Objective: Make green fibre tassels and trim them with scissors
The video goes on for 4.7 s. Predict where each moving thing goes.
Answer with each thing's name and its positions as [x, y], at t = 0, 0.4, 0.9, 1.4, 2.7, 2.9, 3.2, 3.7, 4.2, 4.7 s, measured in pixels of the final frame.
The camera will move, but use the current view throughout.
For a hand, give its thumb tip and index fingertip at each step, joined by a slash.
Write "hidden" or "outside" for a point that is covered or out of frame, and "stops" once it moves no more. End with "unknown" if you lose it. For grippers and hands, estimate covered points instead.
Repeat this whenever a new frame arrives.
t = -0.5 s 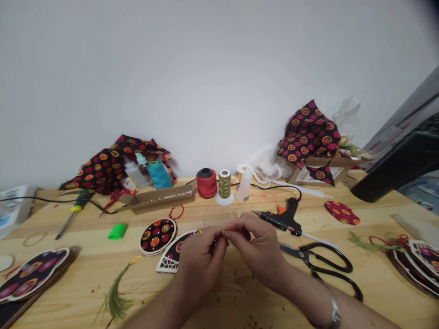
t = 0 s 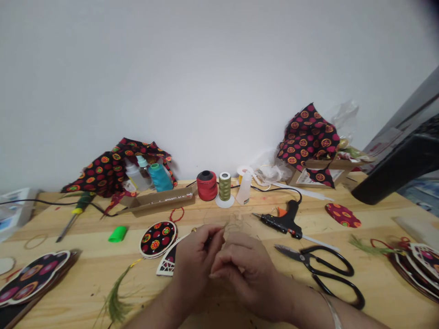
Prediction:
bundle of green fibres: [225, 227] [219, 226] [215, 223] [214, 221] [215, 225] [215, 225] [216, 224] [217, 225] [212, 223] [217, 224]
left hand: [221, 232]/[225, 234] [217, 228]/[221, 230] [213, 223]/[214, 223] [212, 224]/[214, 225] [215, 223]/[218, 233] [214, 222]/[218, 235] [216, 221]/[219, 236] [215, 223]/[217, 236] [212, 218]/[214, 232] [216, 224]/[219, 223]
right hand: [218, 265]/[216, 279] [204, 328]/outside [210, 251]/[206, 237] [209, 273]/[215, 276] [240, 260]/[243, 260] [243, 246]/[246, 247] [242, 246]/[245, 248] [217, 322]/[231, 328] outside [215, 249]/[207, 231]

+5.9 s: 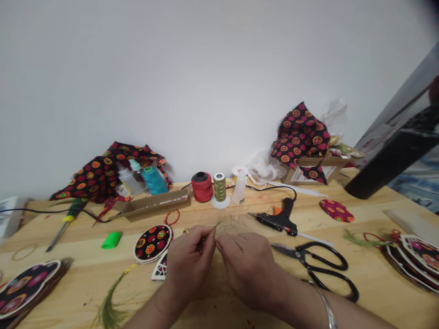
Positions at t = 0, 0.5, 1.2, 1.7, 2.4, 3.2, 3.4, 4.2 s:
bundle of green fibres: [215, 228] [213, 226] [218, 227] [217, 232] [257, 258] [231, 241] [227, 229] [221, 239]
left hand: [214, 232]/[218, 235] [213, 230]/[216, 235] [220, 227]/[220, 238] [216, 222]/[230, 229] outside/[255, 317] [234, 243]/[242, 239] [231, 237]/[234, 244] [223, 234]/[230, 239]
right hand: [227, 251]/[220, 256] [227, 261]/[218, 261] [221, 227]/[219, 219] [226, 224]/[226, 234] [281, 201]/[277, 210] [231, 233]/[233, 239] [230, 218]/[225, 223] [224, 230]/[226, 239]

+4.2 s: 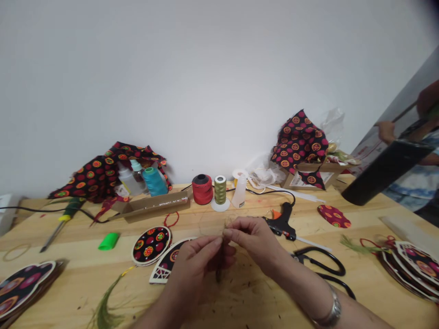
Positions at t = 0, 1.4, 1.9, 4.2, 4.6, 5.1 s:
bundle of green fibres: [222, 242] [226, 234] [262, 240] hidden [235, 253] [218, 241]
round patterned ornament with tassel: [151, 245] [151, 245] [151, 245] [154, 232] stops
left hand: [224, 237]/[231, 242] [236, 249]/[240, 246] outside/[286, 328] [159, 238]/[161, 213] [221, 227]/[230, 233] [218, 232]/[221, 229]
right hand: [225, 233]/[227, 242] [228, 229]/[228, 233] [255, 211]/[255, 219] outside [226, 231]/[229, 243] [216, 246]/[220, 262]

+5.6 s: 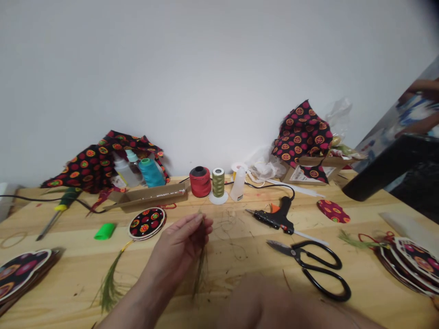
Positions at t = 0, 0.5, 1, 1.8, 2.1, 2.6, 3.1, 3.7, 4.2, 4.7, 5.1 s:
bundle of green fibres: [202, 254] [224, 236] [226, 231] [224, 230] [222, 231] [224, 226] [220, 233] [225, 228] [230, 222] [260, 222] [213, 261]
left hand: [204, 218]/[205, 217] [226, 237]/[230, 243] [226, 239]/[229, 245] [224, 237]/[227, 249] [222, 234]/[227, 244] [222, 232]/[229, 238] [220, 228]/[228, 240] [225, 235]/[229, 240] [223, 235]/[227, 246] [202, 215]/[204, 208] [224, 233]/[236, 241]

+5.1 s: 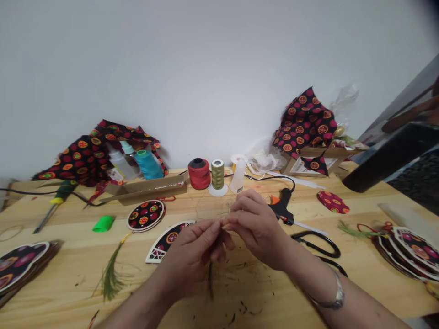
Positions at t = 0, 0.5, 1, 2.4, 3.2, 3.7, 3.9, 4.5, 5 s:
bundle of green fibres: [213, 251] [214, 244] [224, 223] [212, 228] [213, 228] [213, 231] stops
left hand: [225, 224]/[236, 231] [226, 226]/[231, 233] [224, 225]/[227, 236] [209, 217]/[220, 209] [208, 215]/[216, 210] stops
right hand: [228, 221]/[226, 228] [228, 214]/[229, 221] [234, 204]/[237, 210] [222, 237]/[232, 249] [220, 241]/[229, 248] [220, 243]/[234, 249] [220, 244]/[230, 251] [223, 250]/[217, 253] [223, 251]/[216, 253]

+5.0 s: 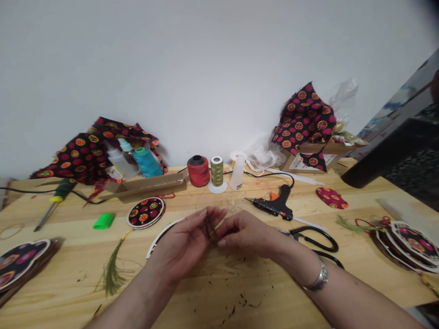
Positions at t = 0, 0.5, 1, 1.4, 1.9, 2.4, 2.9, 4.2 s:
bundle of green fibres: [211, 228] [211, 228] [210, 227] [210, 227] [211, 227] [210, 226] [210, 225] [242, 268]
left hand: [206, 213]/[214, 209] [207, 212]/[215, 208] [205, 212]/[212, 206] [205, 211]/[210, 205] [203, 212]/[209, 206] [202, 211]/[208, 206] [199, 211]/[204, 205] [199, 208]/[191, 193]
right hand: [222, 246]/[215, 249] [219, 245]/[224, 251] [220, 236]/[218, 239] [221, 238]/[222, 243] [221, 236]/[225, 241] [222, 235]/[225, 240] [224, 238]/[228, 242] [250, 252]/[253, 257]

